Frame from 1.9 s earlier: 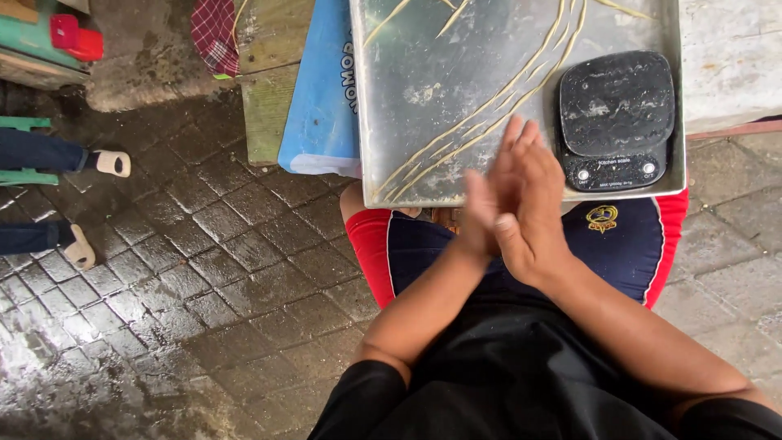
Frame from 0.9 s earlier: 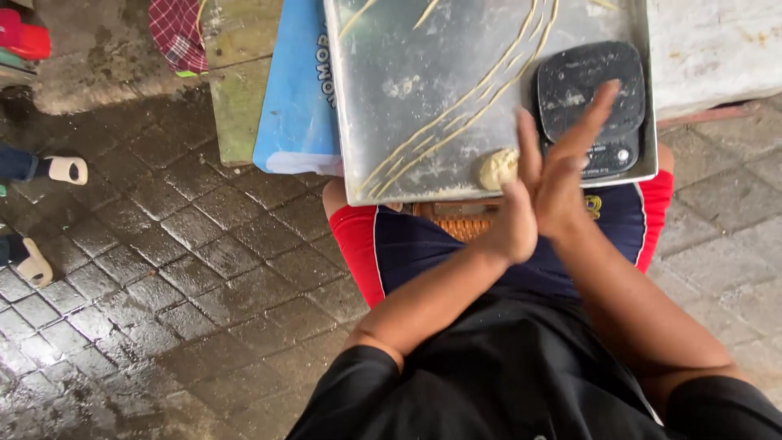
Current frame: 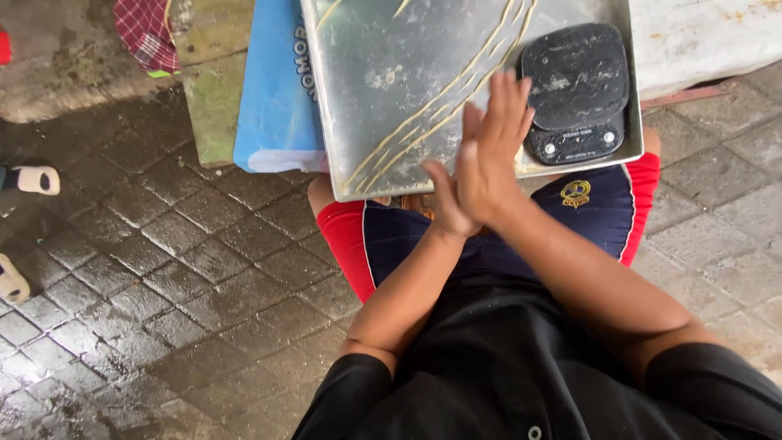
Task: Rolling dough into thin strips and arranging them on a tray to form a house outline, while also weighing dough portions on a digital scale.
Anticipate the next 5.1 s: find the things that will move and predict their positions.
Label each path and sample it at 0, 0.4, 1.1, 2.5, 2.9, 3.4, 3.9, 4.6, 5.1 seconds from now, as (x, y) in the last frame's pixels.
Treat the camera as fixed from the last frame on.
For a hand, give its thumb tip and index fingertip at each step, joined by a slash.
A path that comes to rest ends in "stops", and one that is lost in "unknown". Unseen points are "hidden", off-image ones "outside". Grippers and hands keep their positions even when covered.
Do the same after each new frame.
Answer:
short thin dough strip: hidden (467, 190) (457, 187) (339, 90) (335, 87) (331, 83) (331, 83) (329, 82) (332, 90)
left hand: (424, 146)/(479, 96) (398, 147)/(485, 100) (402, 143)/(480, 105) (452, 215)/(465, 228) (450, 212)/(461, 226) (448, 207)/(460, 220) (445, 201)/(457, 216) stops
right hand: (535, 115)/(543, 53) (516, 119)/(511, 108) (464, 193)/(460, 174) (354, 98)/(340, 89) (346, 106)/(338, 93) (338, 94)/(336, 84) (342, 100)/(337, 87) (338, 89)/(332, 83) (328, 80)/(327, 84)

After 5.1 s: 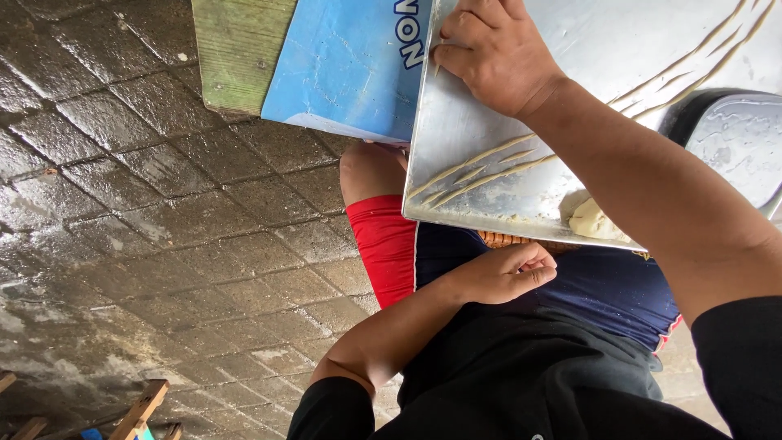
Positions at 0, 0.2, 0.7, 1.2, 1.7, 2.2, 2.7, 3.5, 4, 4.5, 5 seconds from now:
left hand: (552, 272)/(548, 277) (551, 271)/(548, 276) (551, 269)/(549, 274) (551, 268)/(550, 272) (551, 267)/(550, 271) (550, 266)/(550, 270) (550, 266)/(550, 269) (553, 266)/(549, 269) (523, 224)/(536, 237) (517, 213)/(525, 229) (531, 237)/(532, 243)
right hand: (436, 43)/(436, 52) (432, 45)/(435, 50) (446, 79)/(442, 73) (438, 91)/(433, 71) (439, 87)/(436, 62) (435, 88)/(430, 65) (434, 89)/(431, 65) (498, 75)/(499, 67) (652, 198)/(638, 184) (629, 208)/(621, 201) (673, 213)/(663, 204)

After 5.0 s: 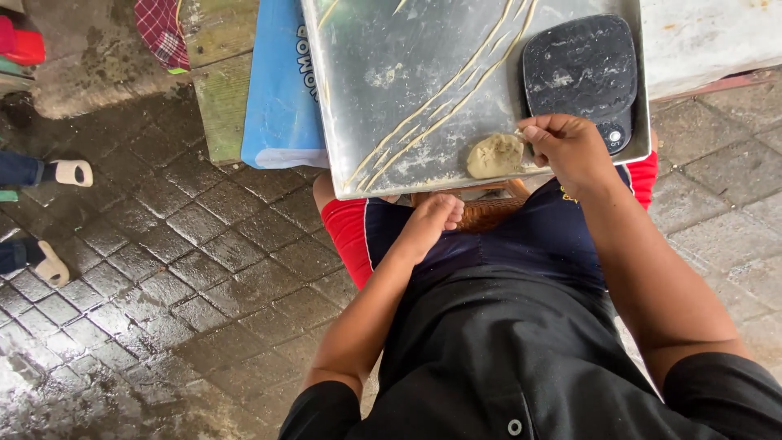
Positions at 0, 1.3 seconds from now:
left hand: (450, 198)/(461, 207) (423, 218)/(430, 211)
right hand: (528, 133)/(520, 130) (392, 121)/(382, 123)

